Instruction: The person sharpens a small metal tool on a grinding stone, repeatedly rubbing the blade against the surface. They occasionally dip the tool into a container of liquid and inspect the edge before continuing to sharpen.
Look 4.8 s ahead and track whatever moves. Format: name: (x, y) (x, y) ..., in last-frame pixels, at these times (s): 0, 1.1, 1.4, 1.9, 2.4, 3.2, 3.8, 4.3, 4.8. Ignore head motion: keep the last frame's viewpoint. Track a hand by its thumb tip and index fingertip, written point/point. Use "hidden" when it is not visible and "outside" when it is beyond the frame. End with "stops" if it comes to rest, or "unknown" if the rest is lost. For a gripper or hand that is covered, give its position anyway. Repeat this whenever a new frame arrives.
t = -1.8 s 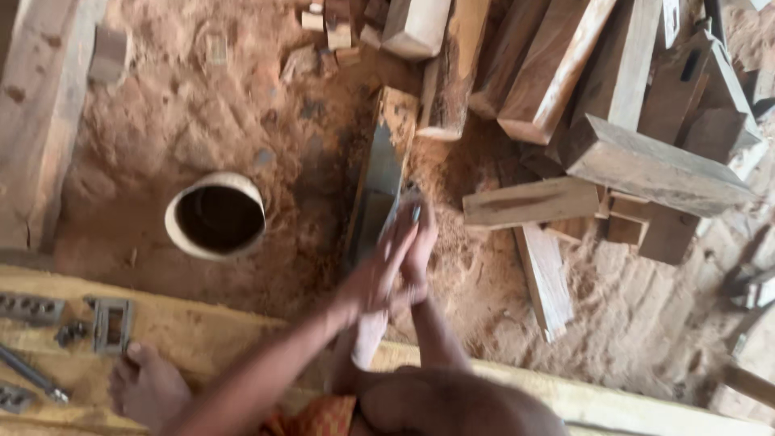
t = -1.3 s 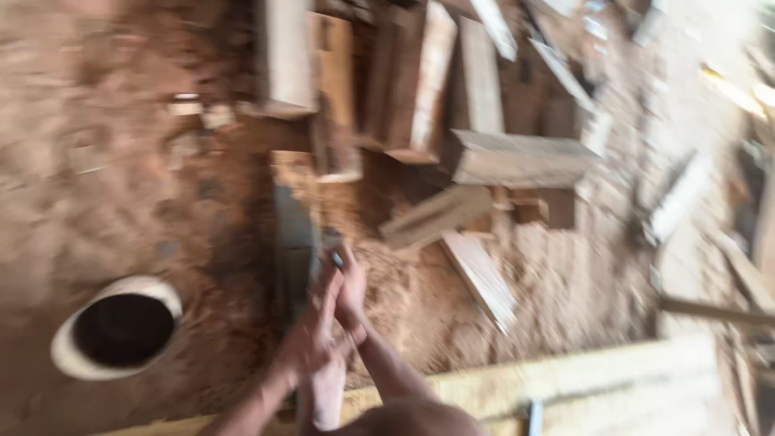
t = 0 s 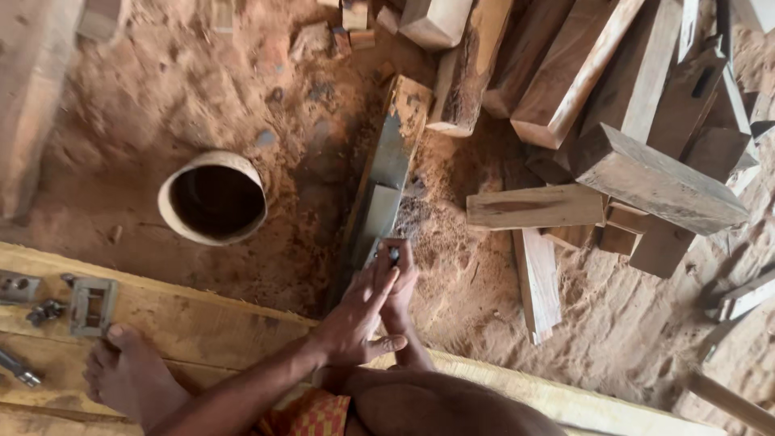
small metal blade holder with blades: (392, 257) (402, 220) (398, 239) (394, 245) (390, 252) (412, 186) (414, 227) (416, 234) (412, 240)
left hand: (418, 343)/(405, 252) (429, 312)/(405, 219) (428, 337)/(398, 244) (422, 336)/(397, 249) (425, 334)/(397, 244) (440, 266)/(409, 188) (437, 307)/(412, 224) (435, 302)/(416, 231) (435, 316)/(418, 235)
right hand: (379, 239)/(380, 235) (393, 207)/(394, 208) (388, 217)/(389, 220) (388, 218)/(387, 221) (382, 220)/(383, 224) (405, 170)/(406, 165) (398, 209)/(401, 205) (403, 215)/(404, 214) (403, 221)/(404, 219)

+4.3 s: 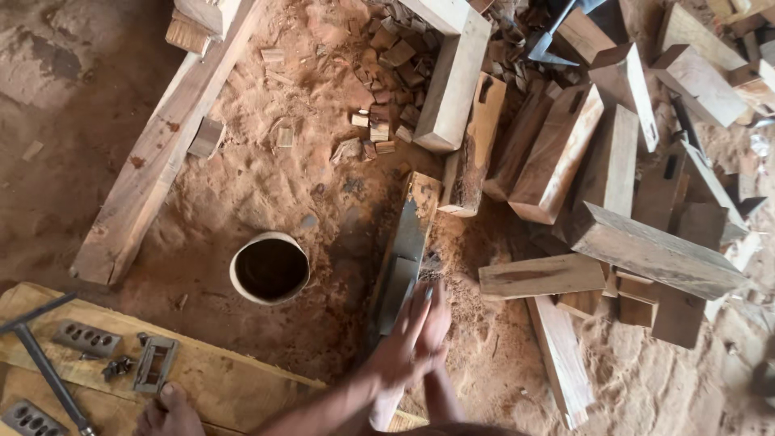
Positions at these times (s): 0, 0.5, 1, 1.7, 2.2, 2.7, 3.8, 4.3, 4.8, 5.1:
small metal blade holder with blades: (426, 296) (423, 300) (426, 296) (422, 301) (424, 307) (422, 308) (444, 280) (441, 283) (446, 278) (434, 298)
left hand: (445, 354)/(426, 293) (446, 367)/(428, 295) (442, 367)/(425, 296) (433, 374)/(423, 308) (441, 385)/(429, 314) (437, 392)/(425, 317) (462, 348)/(448, 281) (452, 351)/(439, 290) (451, 345)/(444, 283) (444, 370)/(431, 302)
right hand: (415, 279)/(416, 280) (415, 285)/(417, 285) (414, 284)/(417, 283) (416, 287)/(424, 280) (416, 288)/(417, 288) (416, 286)/(417, 286) (433, 268)/(430, 272) (434, 264)/(434, 271) (438, 256)/(438, 260) (426, 273)/(427, 276)

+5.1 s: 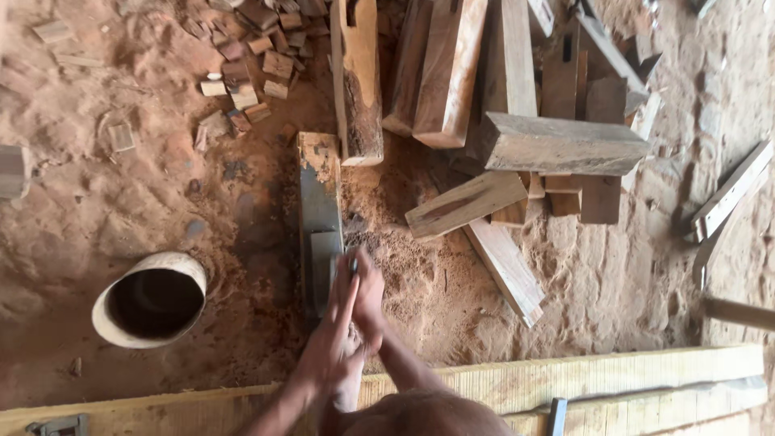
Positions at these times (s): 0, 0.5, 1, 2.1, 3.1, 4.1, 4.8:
small metal blade holder with blades: (352, 266) (353, 265) (353, 266) (347, 283) (349, 288) (381, 227) (367, 332)
left hand: (382, 338)/(351, 271) (382, 336)/(356, 269) (379, 341)/(353, 271) (378, 343)/(352, 280) (383, 360)/(352, 290) (380, 300)/(381, 237) (350, 335)/(356, 323)
right hand: (336, 243)/(340, 245) (341, 246)/(343, 249) (345, 247)/(345, 247) (335, 262)/(339, 258) (339, 263)/(339, 265) (368, 215)/(367, 217) (387, 301)/(344, 305)

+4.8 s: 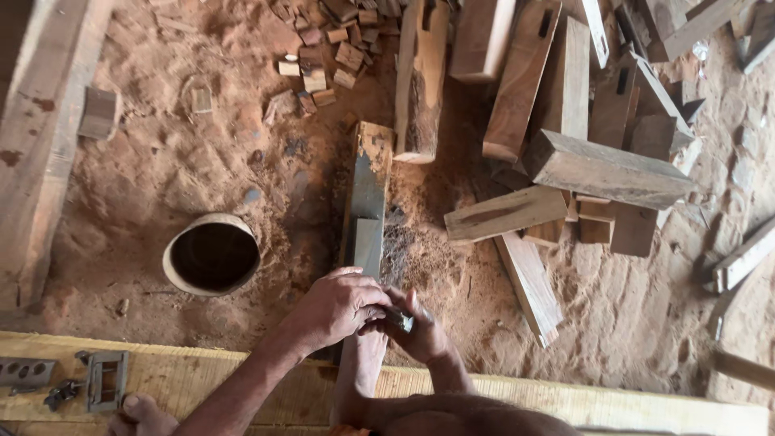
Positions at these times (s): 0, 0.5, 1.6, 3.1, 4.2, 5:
small metal blade holder with blades: (394, 317) (395, 305) (398, 281) (374, 282) (363, 281) (362, 280)
left hand: (379, 316)/(386, 306) (378, 300)/(386, 285) (382, 287)/(383, 258) (365, 258)/(370, 250) (351, 253)/(357, 250) (377, 257)/(330, 227)
right hand: (416, 290)/(372, 289) (419, 305)/(372, 283) (427, 277)/(382, 265) (406, 283)/(361, 267) (396, 280)/(353, 267) (393, 284)/(360, 266)

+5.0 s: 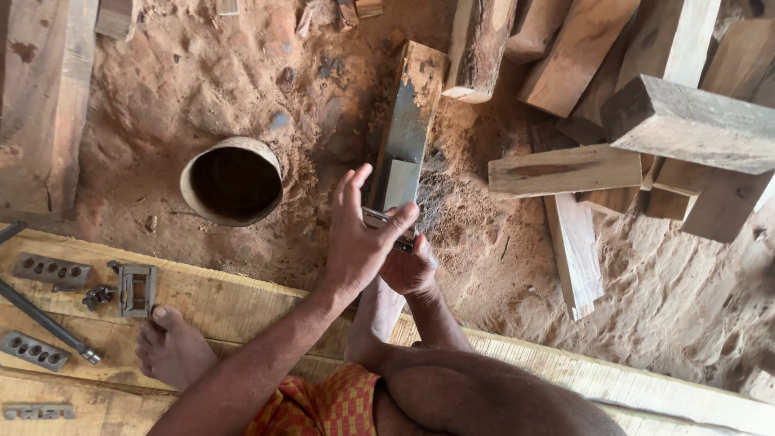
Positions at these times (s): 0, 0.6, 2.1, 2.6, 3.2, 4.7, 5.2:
small metal blade holder with blades: (390, 230) (392, 214) (399, 209) (418, 209) (422, 205) (426, 187) (420, 173)
left hand: (409, 208)/(361, 166) (379, 210)/(380, 197) (376, 215)/(385, 195) (410, 263)/(424, 211) (413, 229)/(421, 205) (415, 203)/(432, 178) (396, 200)/(417, 176)
right hand: (424, 238)/(389, 213) (379, 254)/(402, 201) (386, 236)/(423, 186) (412, 224)/(428, 182) (426, 222)/(434, 183) (422, 192)/(430, 174) (410, 194)/(424, 172)

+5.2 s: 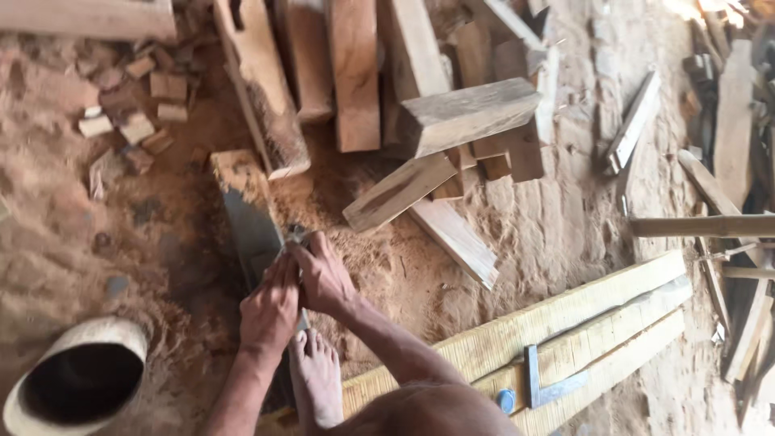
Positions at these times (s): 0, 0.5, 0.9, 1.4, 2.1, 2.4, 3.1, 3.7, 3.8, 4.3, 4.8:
small metal blade holder with blades: (291, 251) (294, 248) (318, 282) (324, 273) (323, 246) (325, 272) (311, 248) (297, 290) (291, 311) stops
left hand: (283, 284)/(290, 254) (290, 279)/(294, 249) (309, 295)/(306, 269) (314, 280)/(309, 257) (309, 271)/(311, 241) (317, 288)/(313, 266) (310, 290)/(311, 276) (301, 323)/(300, 305) (299, 339)/(294, 314) (303, 329)/(289, 301) (312, 321)/(298, 297)
right hand: (292, 273)/(293, 249) (297, 269)/(293, 241) (309, 276)/(304, 265) (312, 278)/(312, 263) (306, 259)/(310, 246) (313, 284)/(310, 267) (307, 265)/(304, 240) (295, 312)/(291, 292) (292, 328)/(288, 301) (287, 322)/(283, 301) (284, 315)/(282, 301)

